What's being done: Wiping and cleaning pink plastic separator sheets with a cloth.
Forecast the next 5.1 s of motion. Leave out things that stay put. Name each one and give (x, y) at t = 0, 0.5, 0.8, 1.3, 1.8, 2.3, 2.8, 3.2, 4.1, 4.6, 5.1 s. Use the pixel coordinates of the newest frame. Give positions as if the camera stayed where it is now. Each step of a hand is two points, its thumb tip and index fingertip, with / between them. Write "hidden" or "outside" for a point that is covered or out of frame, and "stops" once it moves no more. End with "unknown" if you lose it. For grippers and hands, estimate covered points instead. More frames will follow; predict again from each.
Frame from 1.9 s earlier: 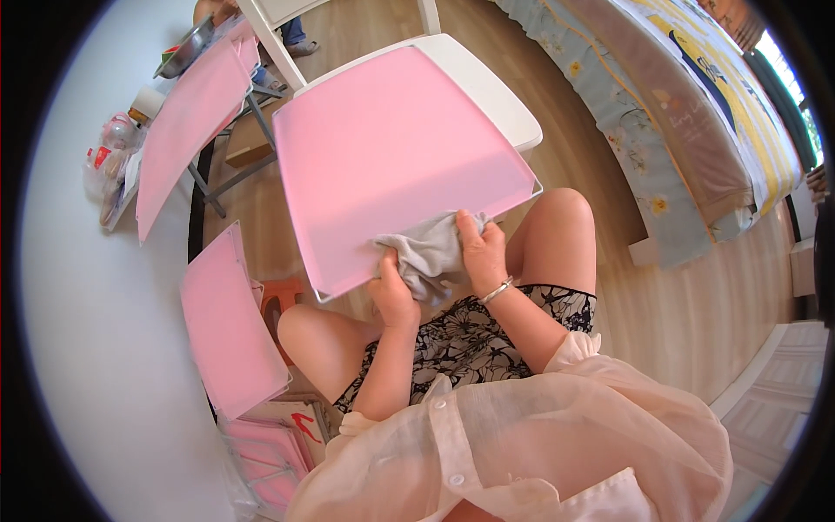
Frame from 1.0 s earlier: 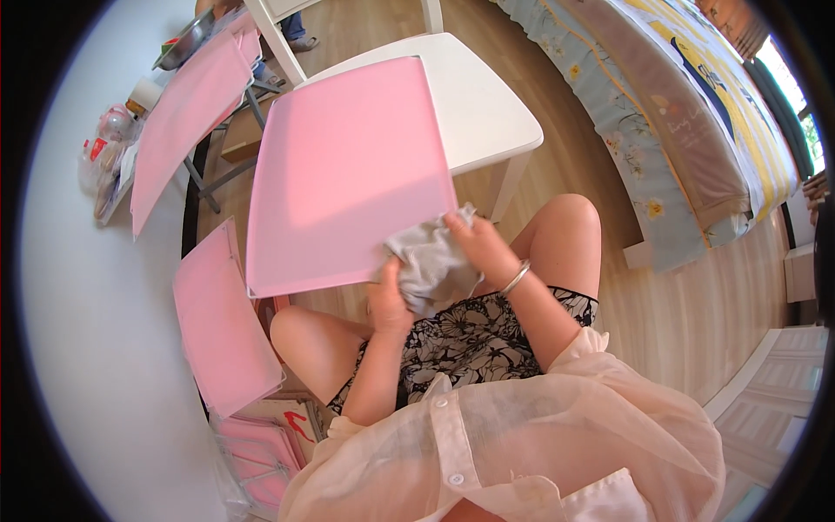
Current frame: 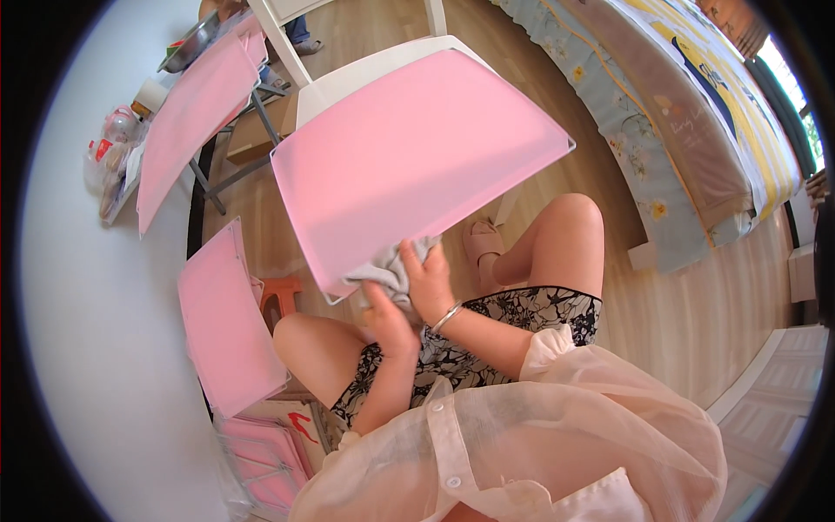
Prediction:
pink plastic separator sheet: (407, 159) (396, 162) (392, 160) (389, 157) (374, 168) (342, 181) (337, 183) (340, 175) (349, 177) (367, 190) (364, 187)
gray cleaning cloth: (391, 271) (396, 266) (390, 274) (419, 239) (414, 229) (433, 235) (430, 250) (421, 261) (410, 256) (402, 276) (416, 263)
left hand: (359, 279)/(373, 264) (354, 262)/(366, 254) (346, 261)/(360, 251) (343, 266)/(345, 257) (387, 229)/(396, 224) (391, 233)/(397, 227) (403, 242)/(407, 233) (397, 247)/(404, 238) (372, 283)/(385, 281) (378, 283)/(394, 273) (376, 269)/(388, 256)
right hand: (405, 242)/(413, 241) (428, 220)/(429, 230) (431, 282)/(427, 267) (495, 192)/(482, 186) (433, 211)/(429, 229) (467, 216)/(457, 222) (453, 230)/(445, 231) (437, 236)/(432, 244) (443, 187)/(436, 195) (422, 251)/(420, 250) (449, 229)/(449, 225)

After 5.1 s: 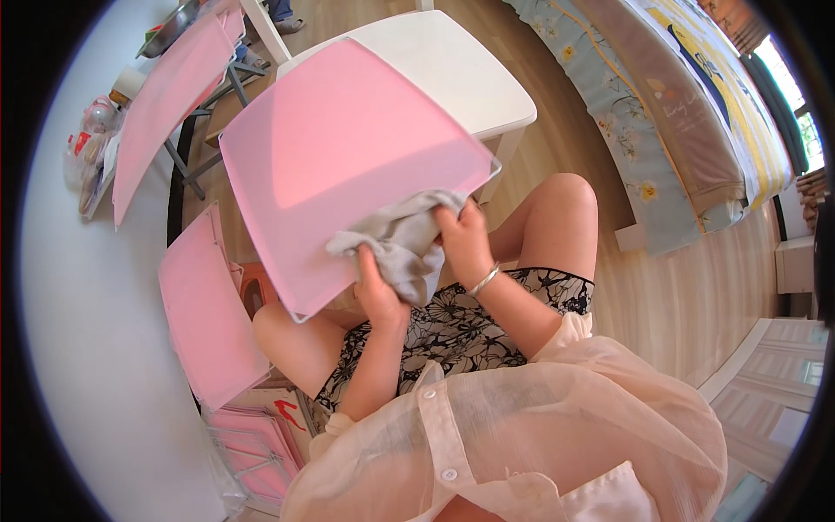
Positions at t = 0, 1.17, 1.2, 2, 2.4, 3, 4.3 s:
pink plastic separator sheet: (347, 164) outside outside (392, 134) (363, 116) stops
gray cleaning cloth: (402, 243) (665, 209) (666, 204) (524, 236) (503, 177) (411, 135) (340, 145)
left hand: (360, 249)/(373, 236) (581, 232)/(591, 225) (590, 234)/(600, 228) (501, 242)/(519, 248) (432, 208)/(436, 206) (362, 148)/(338, 129) (346, 178)/(310, 165)
right hand: (437, 207)/(437, 203) (743, 133)/(743, 114) (744, 127)/(748, 105) (543, 227)/(520, 214) (598, 137)/(583, 124) (427, 70)/(460, 55) (324, 98)/(316, 85)

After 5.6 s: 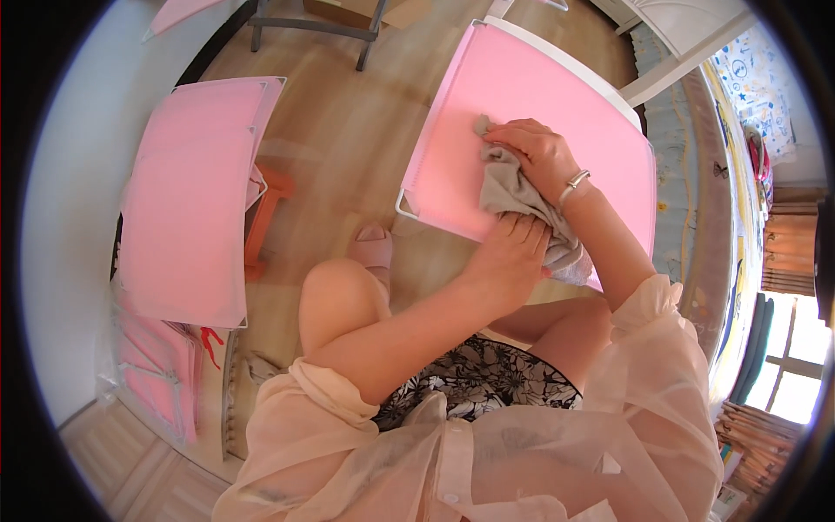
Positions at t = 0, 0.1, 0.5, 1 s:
gray cleaning cloth: (522, 198) (506, 207) (486, 221) (493, 213)
right hand: (502, 163)/(486, 151) (488, 181)/(472, 172) (489, 209)/(473, 194) (501, 200)/(487, 177)

